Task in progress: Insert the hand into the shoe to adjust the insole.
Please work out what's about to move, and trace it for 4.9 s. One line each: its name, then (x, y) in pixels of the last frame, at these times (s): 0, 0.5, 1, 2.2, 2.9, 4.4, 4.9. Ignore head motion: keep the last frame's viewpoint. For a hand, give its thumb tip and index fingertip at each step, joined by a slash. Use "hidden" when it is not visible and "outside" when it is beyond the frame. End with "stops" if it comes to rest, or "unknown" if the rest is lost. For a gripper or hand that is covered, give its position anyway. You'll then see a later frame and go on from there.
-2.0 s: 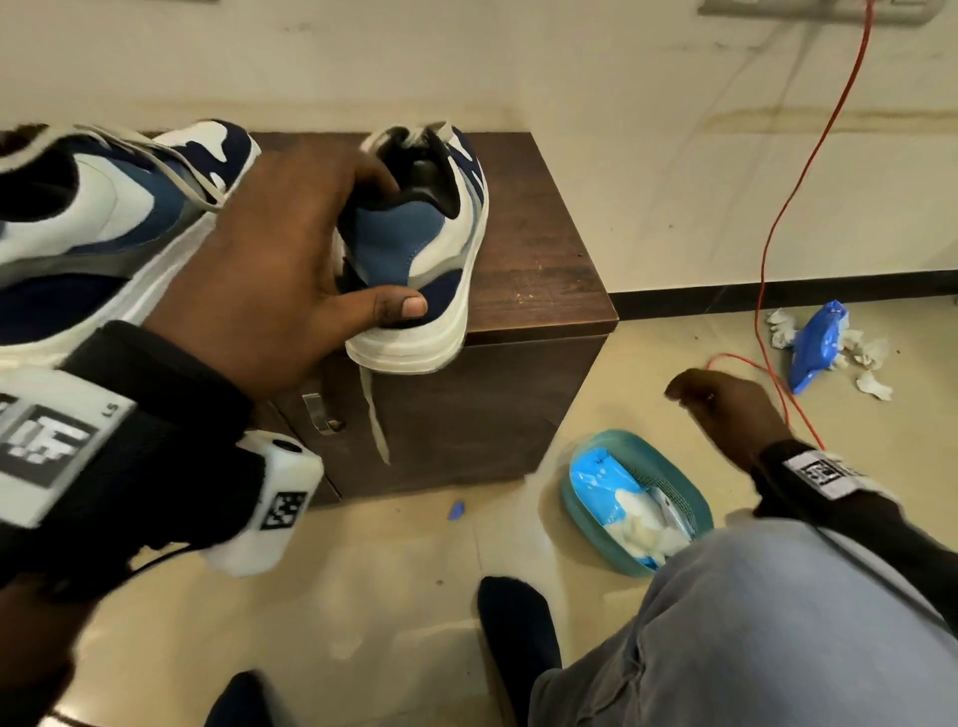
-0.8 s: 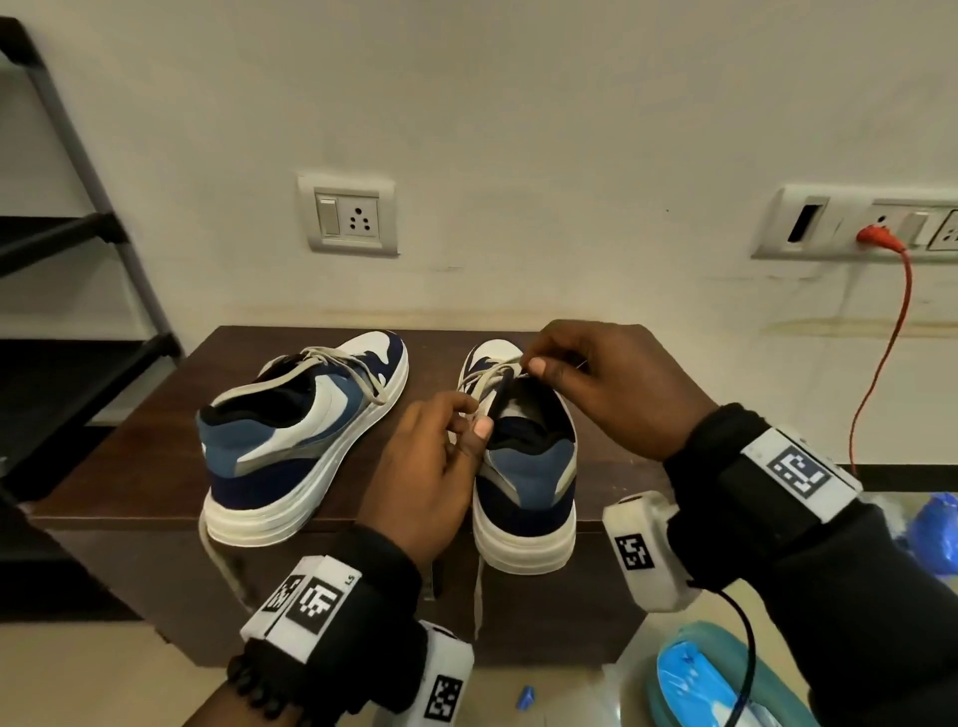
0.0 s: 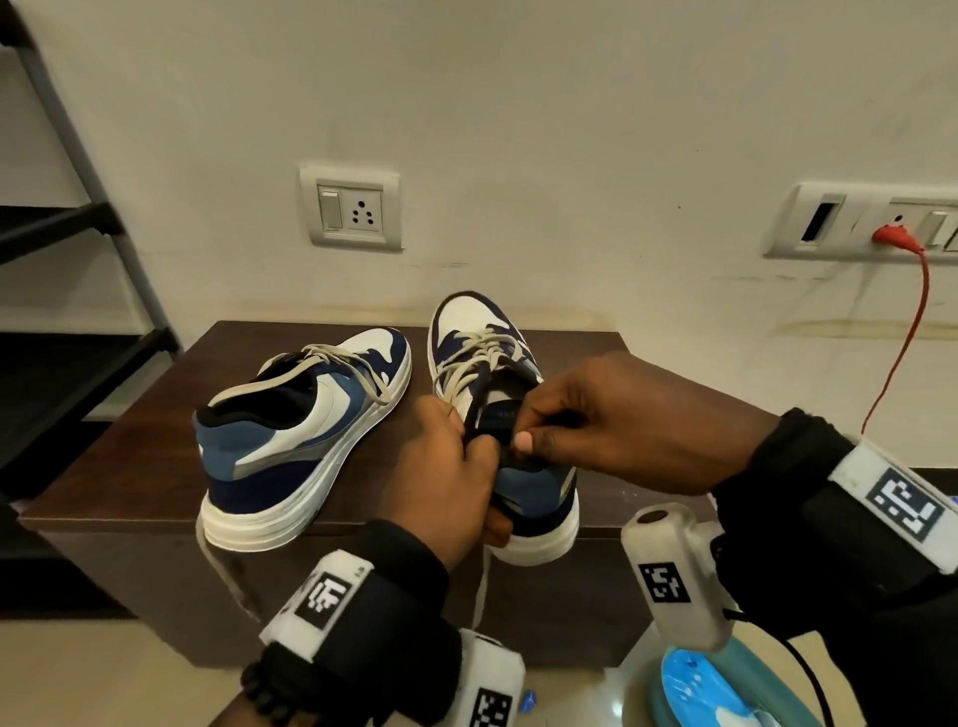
blue and white sneaker: (497, 412) (492, 402) (480, 413) (494, 454) (493, 466) (503, 427) (516, 437)
left hand: (480, 428)/(467, 425) (486, 444)/(472, 440) (479, 412)/(500, 352) (473, 380)/(476, 368) (475, 372)/(477, 343) (499, 380)/(508, 366) (498, 366)/(506, 345)
right hand: (515, 436)/(512, 454) (499, 440)/(480, 441) (483, 455)/(449, 393) (482, 438)/(480, 428) (504, 440)/(510, 446) unknown

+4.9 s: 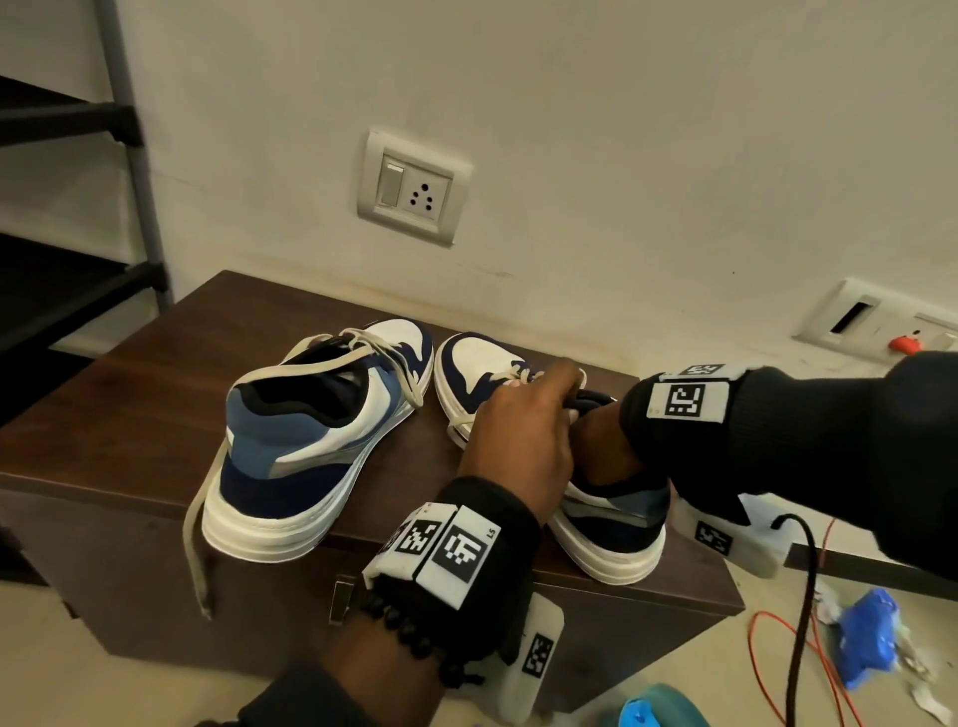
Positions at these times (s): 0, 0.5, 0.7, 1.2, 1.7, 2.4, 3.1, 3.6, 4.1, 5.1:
blue and white sneaker: (576, 483) (579, 490) (580, 496) (581, 500) (580, 499) (589, 511) (583, 511) (587, 513) (592, 507) (590, 504)
left hand: (570, 402)/(582, 382) (581, 395)/(584, 377) (582, 402)/(583, 388) (584, 396)/(578, 390) (585, 391)/(576, 382) (586, 404)/(586, 385) (585, 402)/(584, 383) (585, 405)/(584, 385) (590, 407)/(587, 391) (593, 403)/(594, 394)

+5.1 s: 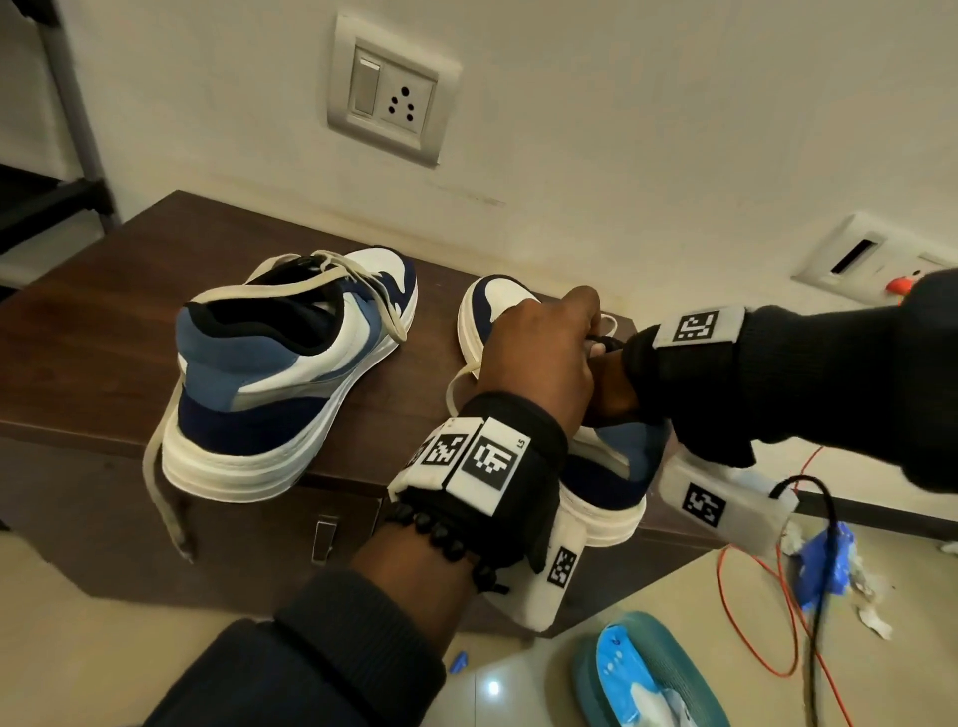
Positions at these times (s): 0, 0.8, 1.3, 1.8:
left hand: (593, 334)/(593, 325) (585, 330)/(589, 316) (591, 333)/(592, 317) (313, 179)/(321, 151)

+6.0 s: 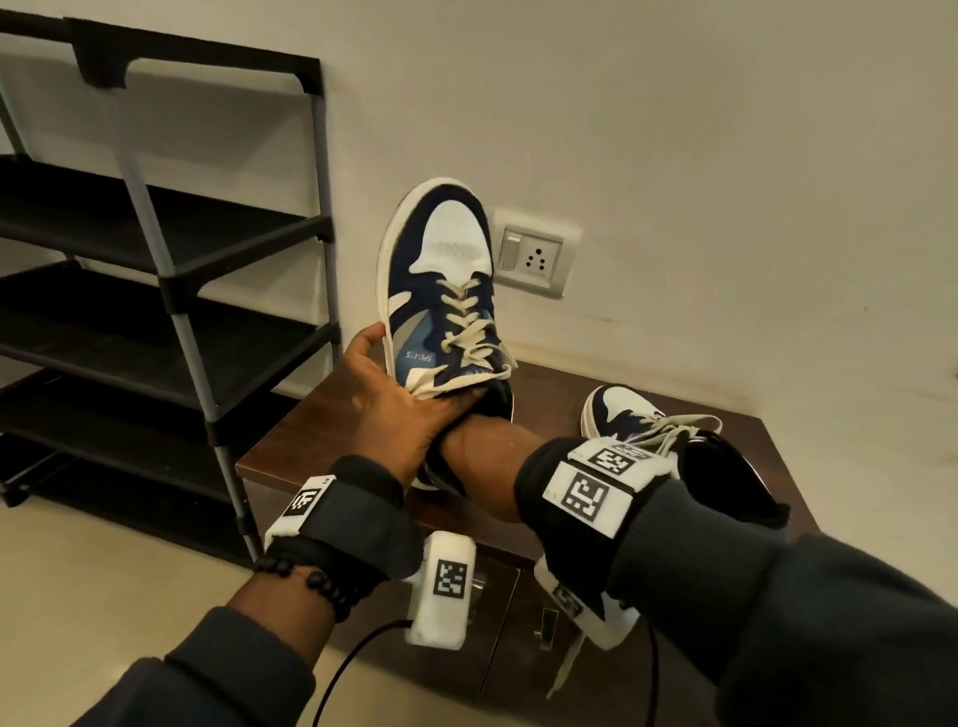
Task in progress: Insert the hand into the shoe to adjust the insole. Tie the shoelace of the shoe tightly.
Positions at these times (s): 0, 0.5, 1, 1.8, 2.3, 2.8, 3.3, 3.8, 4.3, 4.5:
blue and white sneaker: (443, 322) (451, 352) (465, 420) (479, 482) (481, 479) (484, 476) (471, 475) stops
left hand: (494, 395)/(389, 322) (492, 382)/(400, 338) (467, 391)/(429, 388) (454, 372)/(439, 397) (457, 379)/(458, 384) (476, 378)/(481, 385) (370, 319)/(374, 313) (434, 422)/(440, 416) (432, 393)/(433, 402) (429, 394)/(428, 403)

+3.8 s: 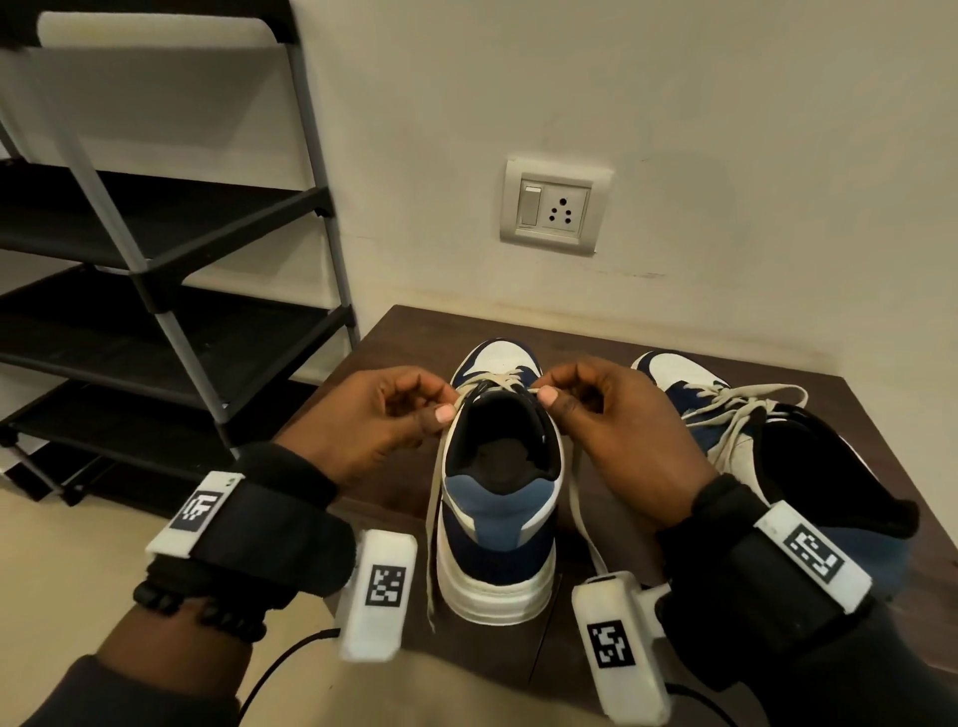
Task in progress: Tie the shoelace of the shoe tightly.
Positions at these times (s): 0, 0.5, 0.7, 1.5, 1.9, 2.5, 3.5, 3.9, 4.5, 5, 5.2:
left hand: (450, 416)/(458, 409) (445, 383)/(448, 394) (442, 384)/(443, 395) (454, 388)/(454, 396) (460, 388)/(468, 391) (468, 383)/(485, 380) (408, 321)/(418, 323) (431, 300)/(438, 300) (456, 415)/(451, 422) (435, 291)/(447, 262) (441, 290)/(463, 286)
right hand: (544, 387)/(535, 391) (558, 380)/(549, 386) (668, 341)/(654, 340) (633, 353)/(625, 357) (544, 390)/(531, 386) (555, 387)/(547, 387) (596, 350)/(584, 352) (581, 335)/(573, 340) (555, 288)/(549, 302) (546, 299)/(527, 290) (532, 313)/(517, 304)

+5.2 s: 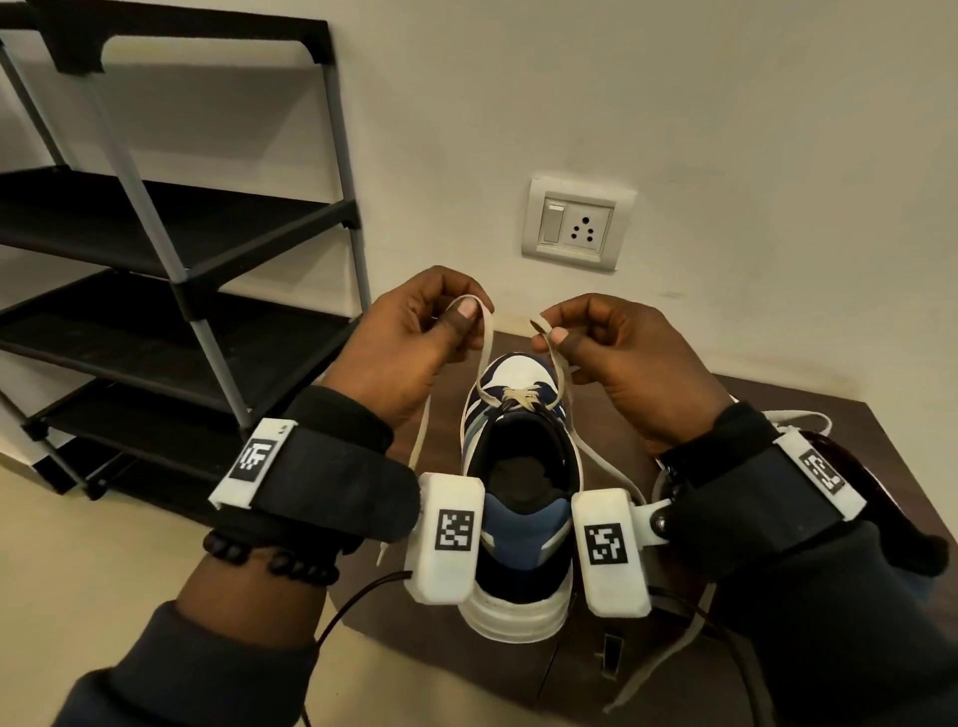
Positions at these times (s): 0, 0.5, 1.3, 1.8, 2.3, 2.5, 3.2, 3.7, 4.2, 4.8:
left hand: (468, 309)/(489, 305) (478, 375)/(496, 388) (510, 337)/(506, 341) (543, 366)/(540, 342) (535, 364)/(544, 353) (510, 356)/(531, 350) (536, 355)/(521, 352) (526, 372)/(516, 383) (518, 366)/(511, 381) (552, 390)/(508, 416)
right hand: (555, 332)/(541, 323) (531, 384)/(518, 378) (549, 331)/(544, 318) (529, 338)/(526, 330) (542, 336)/(538, 320) (525, 366)/(514, 352) (540, 344)/(546, 345) (541, 355)/(533, 329) (540, 387)/(540, 375) (536, 371)/(561, 411)

